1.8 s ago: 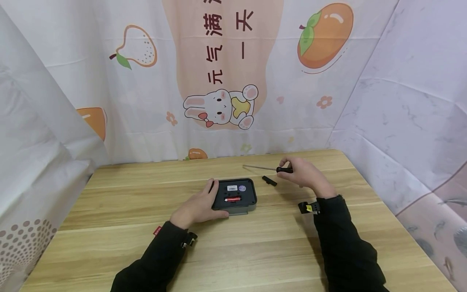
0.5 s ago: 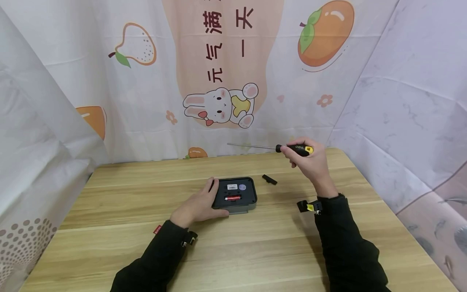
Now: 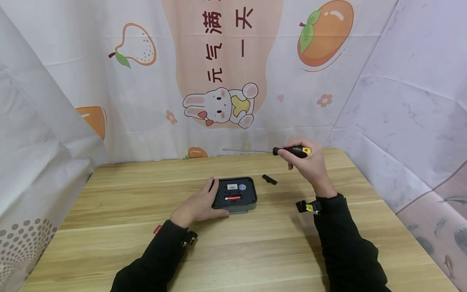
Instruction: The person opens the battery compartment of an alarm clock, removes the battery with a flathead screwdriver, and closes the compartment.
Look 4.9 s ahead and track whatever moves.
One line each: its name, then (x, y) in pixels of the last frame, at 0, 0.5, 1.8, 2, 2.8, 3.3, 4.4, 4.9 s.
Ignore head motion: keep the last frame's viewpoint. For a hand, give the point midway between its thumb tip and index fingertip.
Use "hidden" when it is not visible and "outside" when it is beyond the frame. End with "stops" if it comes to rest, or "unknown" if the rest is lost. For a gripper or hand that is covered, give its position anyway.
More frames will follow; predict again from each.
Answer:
black and yellow flathead screwdriver: (275, 152) (277, 157) (254, 167) (254, 167) (260, 166) (265, 165) (277, 164) (277, 163)
right hand: (288, 152) (288, 152) (251, 168) (252, 164) (262, 160) (269, 155) (286, 154) (285, 153)

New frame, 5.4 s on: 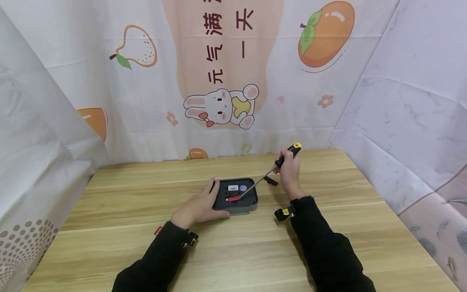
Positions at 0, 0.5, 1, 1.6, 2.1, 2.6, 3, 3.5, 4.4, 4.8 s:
right hand: (287, 155) (285, 153) (282, 154) (285, 153) (287, 152) (287, 153) (287, 153) (292, 150) (293, 145) (290, 148)

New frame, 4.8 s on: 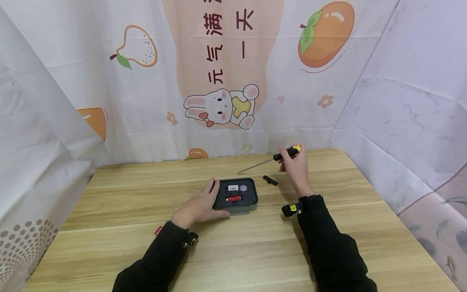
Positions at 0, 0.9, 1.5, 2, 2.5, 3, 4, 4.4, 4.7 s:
black and yellow flathead screwdriver: (276, 157) (265, 164) (267, 170) (267, 173) (268, 174) (268, 174) (267, 174) (277, 175) (277, 175)
right hand: (290, 148) (275, 162) (276, 173) (277, 177) (277, 177) unknown

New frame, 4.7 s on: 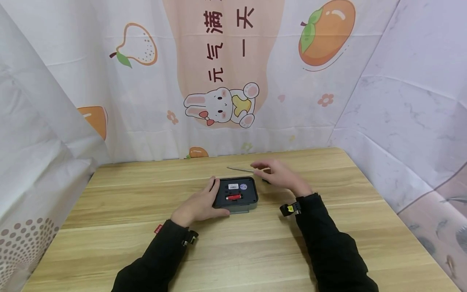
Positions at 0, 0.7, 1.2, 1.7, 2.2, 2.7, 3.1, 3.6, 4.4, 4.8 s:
right hand: (257, 170) (246, 182) stops

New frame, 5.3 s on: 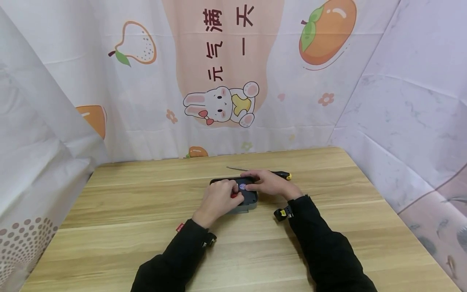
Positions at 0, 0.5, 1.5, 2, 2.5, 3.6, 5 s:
red battery: (234, 195) (233, 195) (232, 195) (233, 191) (225, 183) (196, 177) (198, 182)
left hand: (241, 196) (242, 194) (241, 198) (239, 193) (231, 186) (203, 179) (204, 186)

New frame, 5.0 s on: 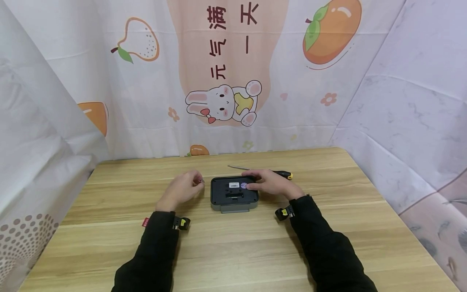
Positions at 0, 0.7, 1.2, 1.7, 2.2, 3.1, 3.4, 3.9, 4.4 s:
left hand: (206, 185) (205, 188) (205, 189) (205, 189) (206, 189) (223, 176) (235, 188) (238, 193) (238, 194)

